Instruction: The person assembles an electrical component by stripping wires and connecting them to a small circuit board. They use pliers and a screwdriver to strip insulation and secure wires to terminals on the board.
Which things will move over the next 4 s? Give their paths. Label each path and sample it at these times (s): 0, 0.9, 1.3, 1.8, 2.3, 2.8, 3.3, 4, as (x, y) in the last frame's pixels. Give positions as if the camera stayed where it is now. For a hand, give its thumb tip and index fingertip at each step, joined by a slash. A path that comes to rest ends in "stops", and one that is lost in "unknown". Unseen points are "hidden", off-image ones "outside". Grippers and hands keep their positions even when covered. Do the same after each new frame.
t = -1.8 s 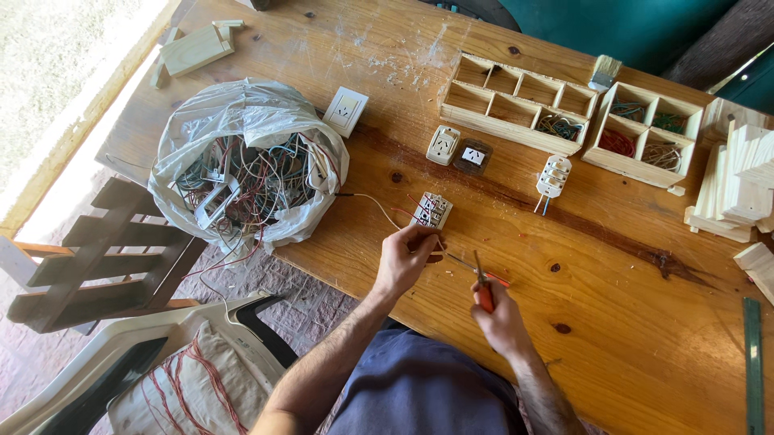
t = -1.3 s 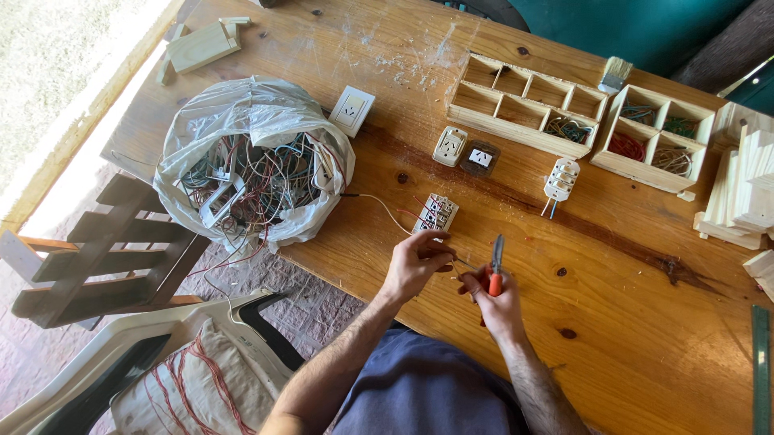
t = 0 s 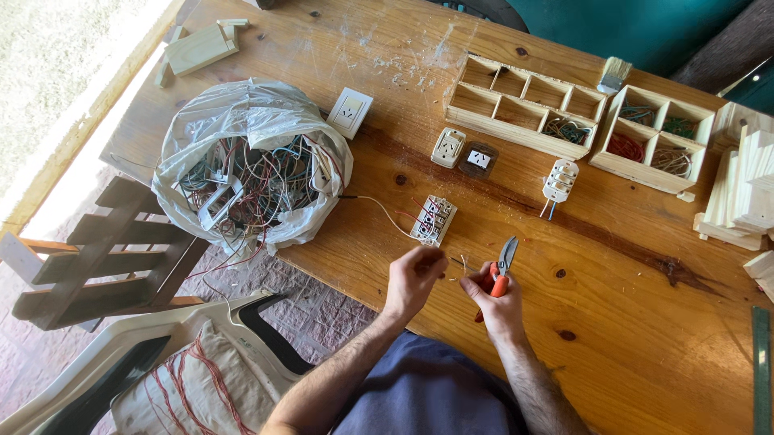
orange-handled pruning shears: (502, 272) (480, 292) (472, 290) stops
left hand: (447, 261)/(443, 252) (448, 253)/(449, 253) (455, 257)/(452, 255) (455, 262)/(443, 240) (460, 261)/(462, 262) (460, 266)/(464, 269) (459, 262)/(459, 260) (456, 267)/(452, 259)
right hand: (461, 279)/(478, 276) (456, 298)/(465, 295) (453, 293)/(460, 288) (458, 290)/(466, 290) (460, 296)/(467, 296) (468, 293)/(475, 289) stops

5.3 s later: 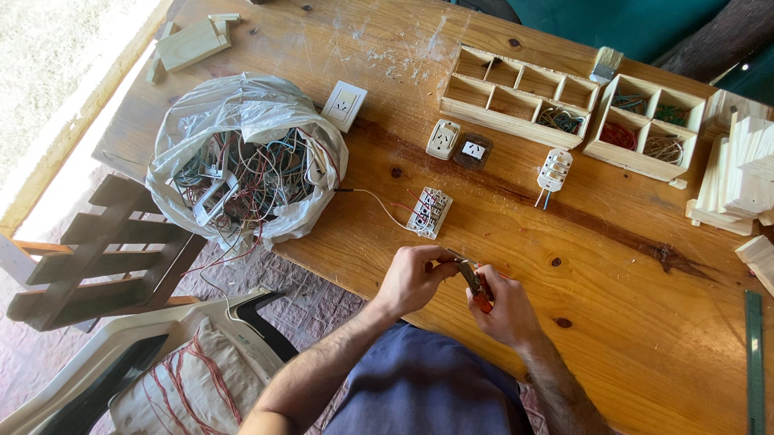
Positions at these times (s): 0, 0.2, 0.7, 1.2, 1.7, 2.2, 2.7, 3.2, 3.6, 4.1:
orange-handled pruning shears: (476, 288) (476, 288) (475, 288) (480, 288) (478, 288) (477, 287) (501, 267) (529, 265) (553, 262) (559, 267)
left hand: (456, 263)/(458, 259) (456, 265)/(461, 269) (454, 269)/(456, 266) (456, 269)/(458, 264) (451, 268)/(458, 264) (448, 269)/(461, 263) (448, 272)/(463, 254) (427, 255)/(440, 241) (426, 257)/(439, 241) (450, 267)/(452, 260)
right hand: (468, 291)/(475, 285) (471, 295)/(476, 285) (473, 297)/(473, 285) (467, 299)/(473, 294) (459, 304)/(469, 304) (459, 303)/(469, 303) (494, 280)/(506, 274) (527, 284)/(541, 260) (545, 275)/(570, 252) (487, 262)/(489, 245)

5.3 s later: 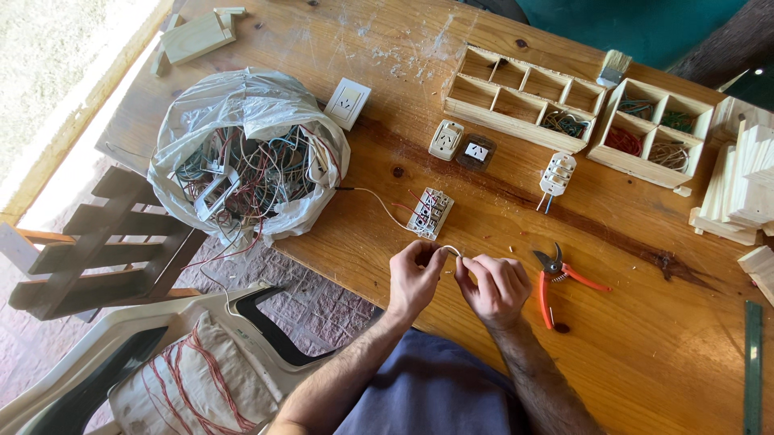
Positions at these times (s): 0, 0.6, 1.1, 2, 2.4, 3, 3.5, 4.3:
short white wire piece: (450, 249) (458, 255) (456, 261) (468, 277) (473, 270) (477, 268) (467, 268) (456, 278)
left hand: (445, 251)/(443, 253) (449, 255)/(445, 255) (454, 266)/(451, 263) (466, 275)/(463, 275) (463, 269)/(460, 269) (451, 254)/(451, 245) (466, 264)/(463, 262) (451, 278)/(452, 277)
right hand: (464, 255)/(464, 259) (473, 257)/(474, 259) (462, 265)/(461, 260) (474, 269)/(470, 264) (470, 270)/(479, 270) (479, 263)/(488, 270) (465, 276)/(467, 277) (460, 280)/(462, 276)

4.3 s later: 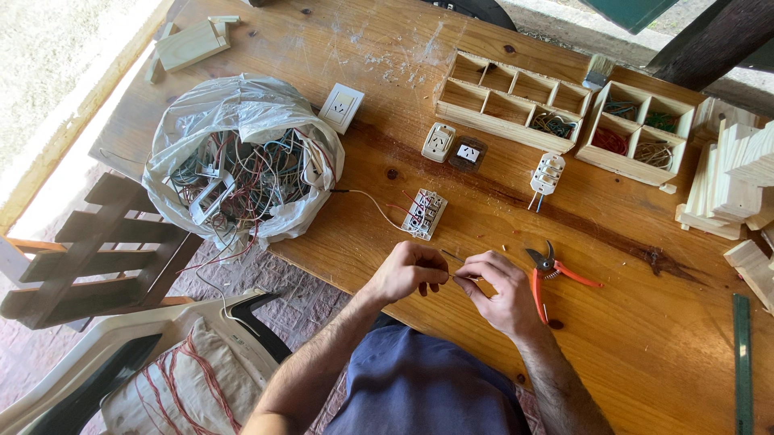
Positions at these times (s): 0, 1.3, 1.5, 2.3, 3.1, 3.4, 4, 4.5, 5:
short white wire piece: (451, 275) (463, 256) (462, 256) (451, 266) (454, 264) (453, 262) (455, 257) (459, 259) (473, 248)
left hand: (446, 276)/(447, 274) (458, 255)/(459, 243) (456, 255)/(456, 250) (442, 265)/(438, 270) (451, 274)/(447, 278) (450, 270)/(446, 277) (450, 265)/(449, 271) (453, 263)/(448, 271) (455, 258)/(449, 254)
right hand: (455, 276)/(457, 273) (469, 270)/(471, 265) (466, 269)/(468, 262) (457, 262)/(457, 262) (456, 260)/(457, 263) (459, 256)/(461, 257) (459, 253)/(459, 258) (458, 250)/(460, 258) (477, 240)/(479, 248)

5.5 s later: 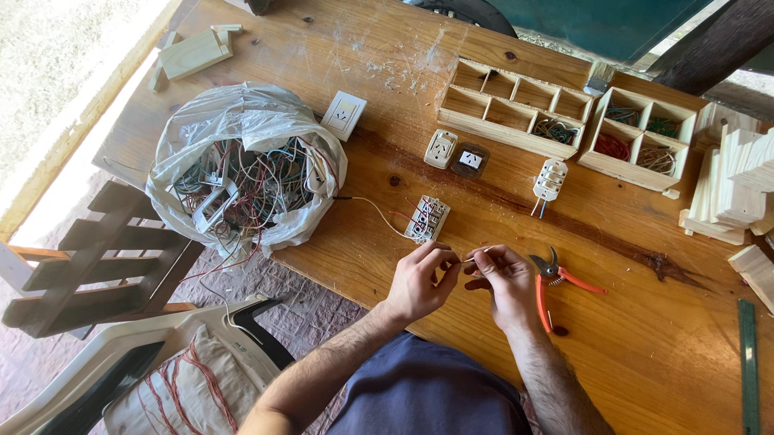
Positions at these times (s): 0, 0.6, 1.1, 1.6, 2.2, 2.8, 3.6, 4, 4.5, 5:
short white wire piece: (472, 257) (478, 255) (464, 259) (465, 255) (465, 254) (450, 251) (449, 238) (458, 229) (459, 215) (443, 204)
left hand: (457, 263)/(457, 262) (451, 244)/(453, 231) (466, 250)/(462, 246) (464, 246)/(467, 246) (466, 247)/(468, 246) (449, 245)/(447, 246) (396, 207)/(390, 194) (407, 238)/(413, 194) (415, 233)/(428, 194) (414, 238)/(435, 201)
right hand: (479, 253)/(479, 256) (476, 257)/(469, 254) (462, 268)/(463, 261) (470, 264)/(463, 267) (466, 259)/(460, 263) (446, 263)/(449, 257) (443, 247)/(445, 242) (455, 240)/(459, 232) (460, 220)/(459, 214) (446, 207)/(445, 203)

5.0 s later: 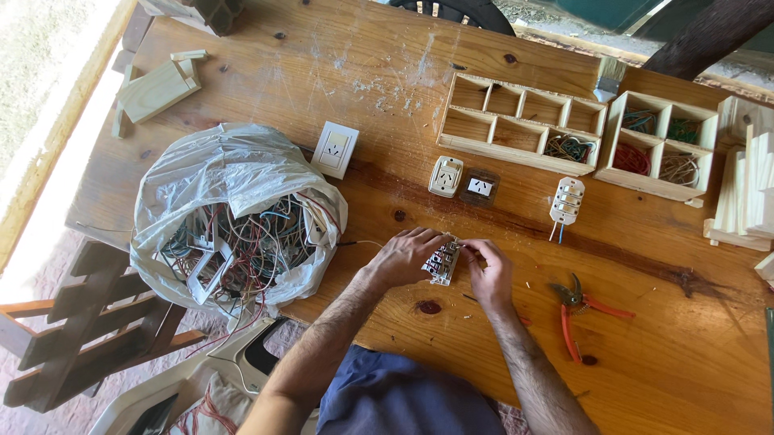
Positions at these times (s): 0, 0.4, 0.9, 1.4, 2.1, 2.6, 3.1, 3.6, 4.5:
left hand: (430, 280)/(449, 240) (432, 277)/(449, 242) (433, 277)/(446, 245) (433, 277)/(446, 246) (431, 278)/(449, 237) (432, 278)/(457, 237) (433, 278)/(452, 245) (432, 277)/(451, 246) (432, 282)/(450, 260)

